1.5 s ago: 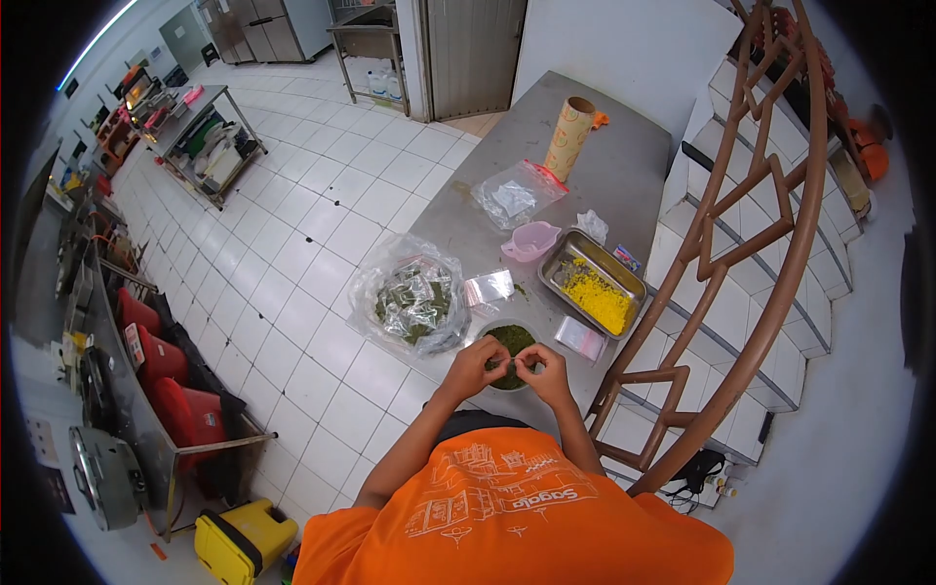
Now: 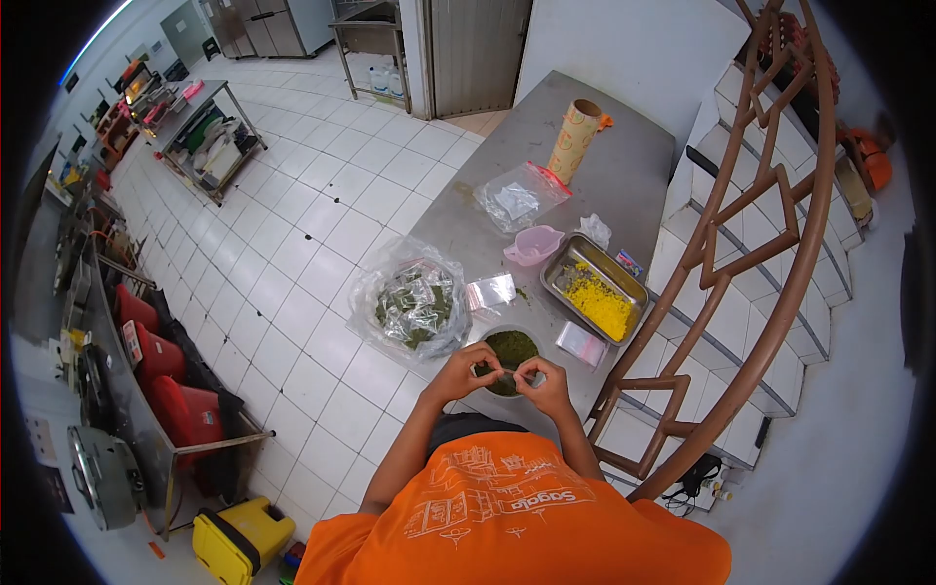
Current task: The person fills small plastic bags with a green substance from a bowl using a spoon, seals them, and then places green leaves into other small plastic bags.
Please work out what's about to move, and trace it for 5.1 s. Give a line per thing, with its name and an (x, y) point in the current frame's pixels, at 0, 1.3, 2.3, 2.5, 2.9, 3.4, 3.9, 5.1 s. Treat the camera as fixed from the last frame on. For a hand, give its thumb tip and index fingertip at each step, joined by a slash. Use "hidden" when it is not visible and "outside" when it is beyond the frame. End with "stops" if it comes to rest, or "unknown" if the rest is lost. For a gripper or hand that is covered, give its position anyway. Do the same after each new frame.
small clear plastic bag: hidden hidden hidden (495, 290) (494, 290) (497, 360) (510, 366) (510, 372)
left hand: (500, 377)/(496, 369) (473, 355)/(478, 343) (479, 359)/(484, 347) (480, 359)/(485, 347) (480, 359)/(485, 347) (484, 357)/(485, 354) (507, 371)/(505, 369) (508, 377)/(504, 383)
right hand: (516, 378)/(522, 375) (504, 303)/(505, 294) (509, 285)/(516, 283) (511, 287)/(519, 285) (513, 287)/(519, 286) (512, 351)/(513, 351) (512, 380)/(521, 369) (509, 382)/(519, 381)

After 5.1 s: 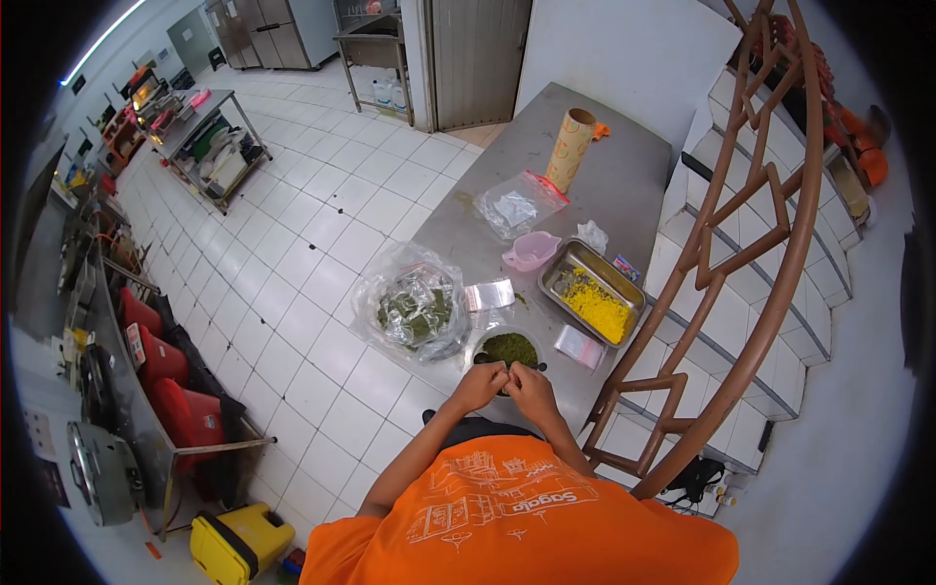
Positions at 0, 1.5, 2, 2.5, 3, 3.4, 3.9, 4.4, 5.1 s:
small clear plastic bag: (507, 370) (502, 363) (508, 365) (507, 383) (513, 380) (511, 396) (515, 389) (518, 383) (521, 384)
left hand: (506, 375)/(502, 381) (504, 374)/(502, 382) (506, 370)/(509, 381) (504, 373)/(502, 391) (505, 376)/(509, 362) (515, 385)/(517, 379) (518, 387)/(511, 390) (518, 376)/(517, 382) (523, 386)/(523, 380)
right hand: (507, 380)/(517, 378) (506, 376)/(513, 378) (505, 378)/(506, 376) (511, 384)/(511, 380) (525, 380)/(527, 378) (521, 374)/(525, 375) (527, 372)/(527, 378) (531, 367)/(533, 376) (538, 388)/(536, 386)

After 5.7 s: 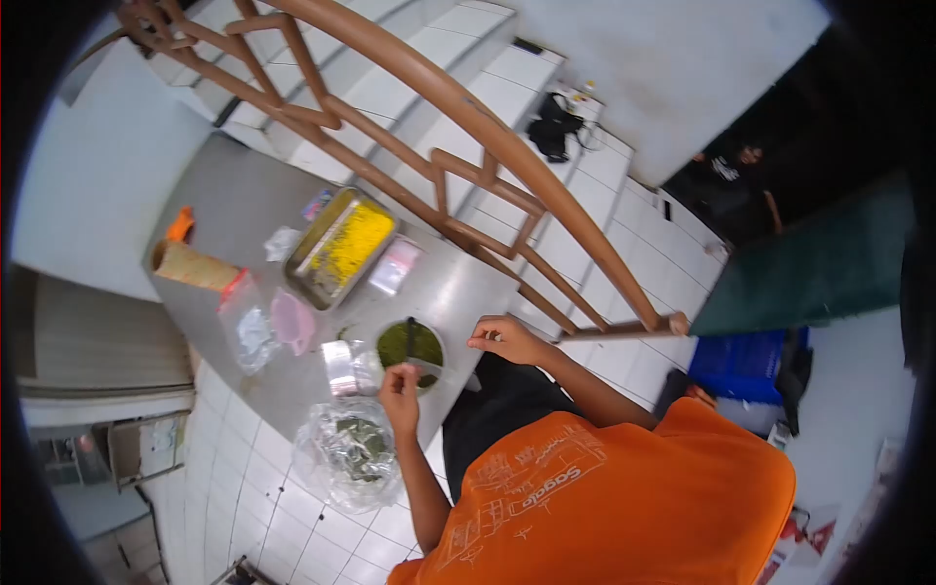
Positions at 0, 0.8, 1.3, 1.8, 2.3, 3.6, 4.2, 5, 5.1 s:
small clear plastic bag: (423, 370) (536, 416) (615, 474) (610, 465) (521, 419) (403, 382) (421, 371) (443, 354) (441, 355)
black spoon: (411, 336) (411, 336) (411, 336) (411, 336) (411, 336) hidden hidden (455, 321) (452, 321)
round bowl of green paste: (409, 352) (409, 352) (409, 352) (409, 352) (409, 352) (409, 354) (425, 342) (451, 326) (451, 326)
left hand: (411, 368)/(412, 368) (533, 404)/(535, 401) (617, 467)/(615, 465) (620, 456)/(616, 453) (512, 399)/(507, 399) (388, 381)/(390, 382) (410, 371)/(409, 374) (435, 354)/(431, 352) (433, 353)/(429, 351)
right hand: (472, 347)/(475, 345) (599, 430)/(591, 425) (621, 493)/(618, 492) (628, 449)/(628, 436) (531, 401)/(537, 401) (414, 340)/(411, 328) (434, 366)/(436, 360) (470, 340)/(461, 328) (464, 345)/(455, 335)

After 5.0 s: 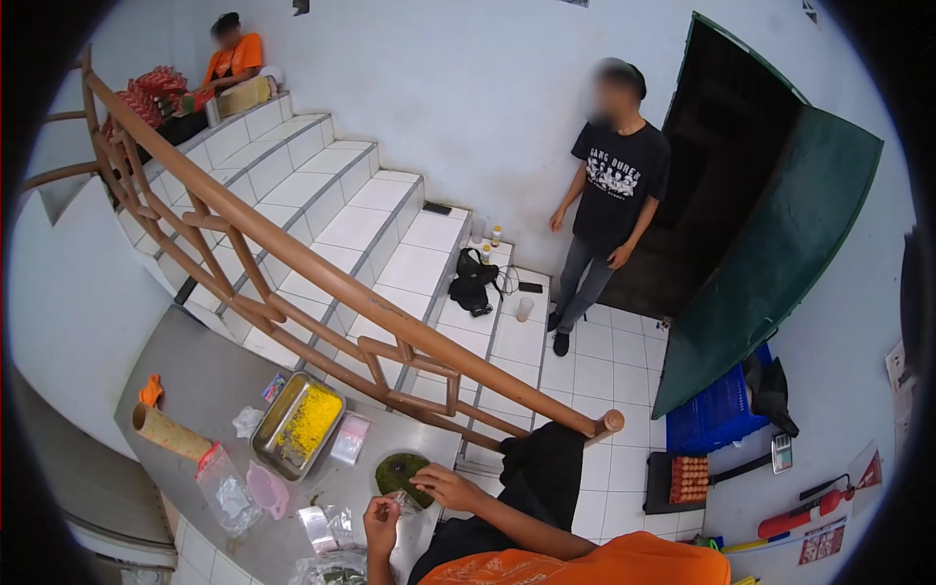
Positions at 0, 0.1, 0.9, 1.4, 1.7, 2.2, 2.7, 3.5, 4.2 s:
small clear plastic bag: (404, 505) (402, 505) (395, 497) (389, 493) (396, 486) (394, 481) (370, 477) (387, 480) (400, 485)
black spoon: (408, 477) (405, 477) (409, 487) (411, 494) (416, 489) (424, 483) (431, 477) (447, 458) (436, 473)
left hand: (396, 506)/(393, 505) (394, 505)/(391, 504) (382, 499)/(378, 497) (373, 493)/(368, 493) (383, 490)/(379, 490) (384, 489)/(378, 487) (366, 480)/(360, 477) (390, 485)/(386, 483) (407, 493)/(404, 490)
right hand: (422, 489)/(412, 481) (418, 494)/(408, 487) (421, 509)/(411, 503) (429, 502)/(415, 499) (433, 515)/(423, 509) (424, 489)/(420, 488) (449, 461)/(442, 470) (474, 441)/(461, 447) (450, 471)/(444, 468)

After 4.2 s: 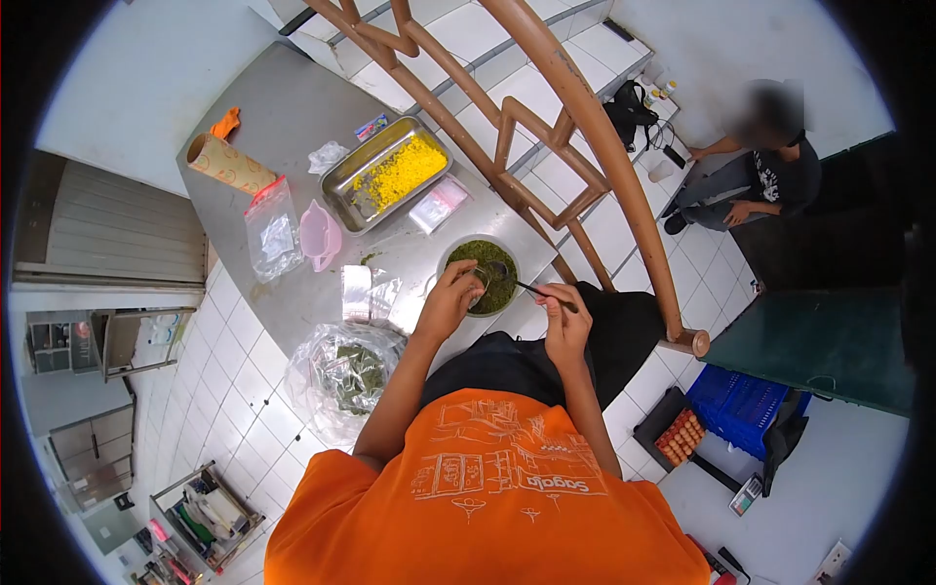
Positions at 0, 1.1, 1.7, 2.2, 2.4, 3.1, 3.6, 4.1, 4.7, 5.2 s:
small clear plastic bag: (477, 281) (483, 291) (488, 290) (476, 285) (481, 286) (485, 294) (476, 293) (479, 295) (495, 298) (468, 315)
black spoon: (528, 288) (505, 261) stops
left hand: (480, 293)/(478, 289) (493, 290)/(488, 285) (494, 297)/(492, 281) (486, 282)/(485, 278) (489, 283)/(486, 279) (494, 289)/(491, 284) (486, 291)/(481, 285) (489, 292)/(484, 288) (483, 303)/(479, 295) (459, 312)/(456, 309)
right hand: (548, 296)/(542, 288) (499, 299)/(502, 287) (514, 282)/(512, 278) (496, 284)/(495, 280) (500, 284)/(500, 280) (501, 289)/(500, 285) (492, 291)/(494, 286) (498, 294)/(501, 289) (493, 297)/(494, 294) (468, 316)/(470, 311)

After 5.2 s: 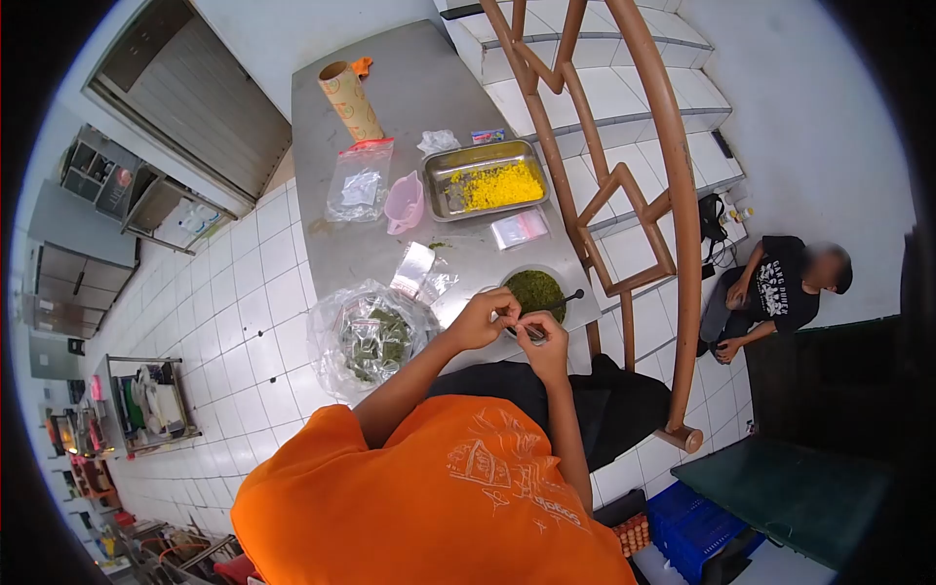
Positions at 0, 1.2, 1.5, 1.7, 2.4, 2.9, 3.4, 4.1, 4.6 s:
left hand: (512, 322)/(513, 318) (429, 283)/(422, 273) (429, 286)/(417, 273) (430, 276)/(425, 270) (445, 296)/(429, 280) (441, 290)/(426, 276) (407, 249)/(396, 245) (571, 309)/(562, 312) (570, 296)/(562, 301)
right hand: (518, 329)/(522, 325) (522, 343)/(524, 338) (522, 338)/(523, 333) (521, 340)/(522, 335) (523, 341)/(523, 335) (525, 422)/(512, 401) (486, 517)/(457, 474) (593, 340)/(591, 327) (599, 349)/(600, 340)

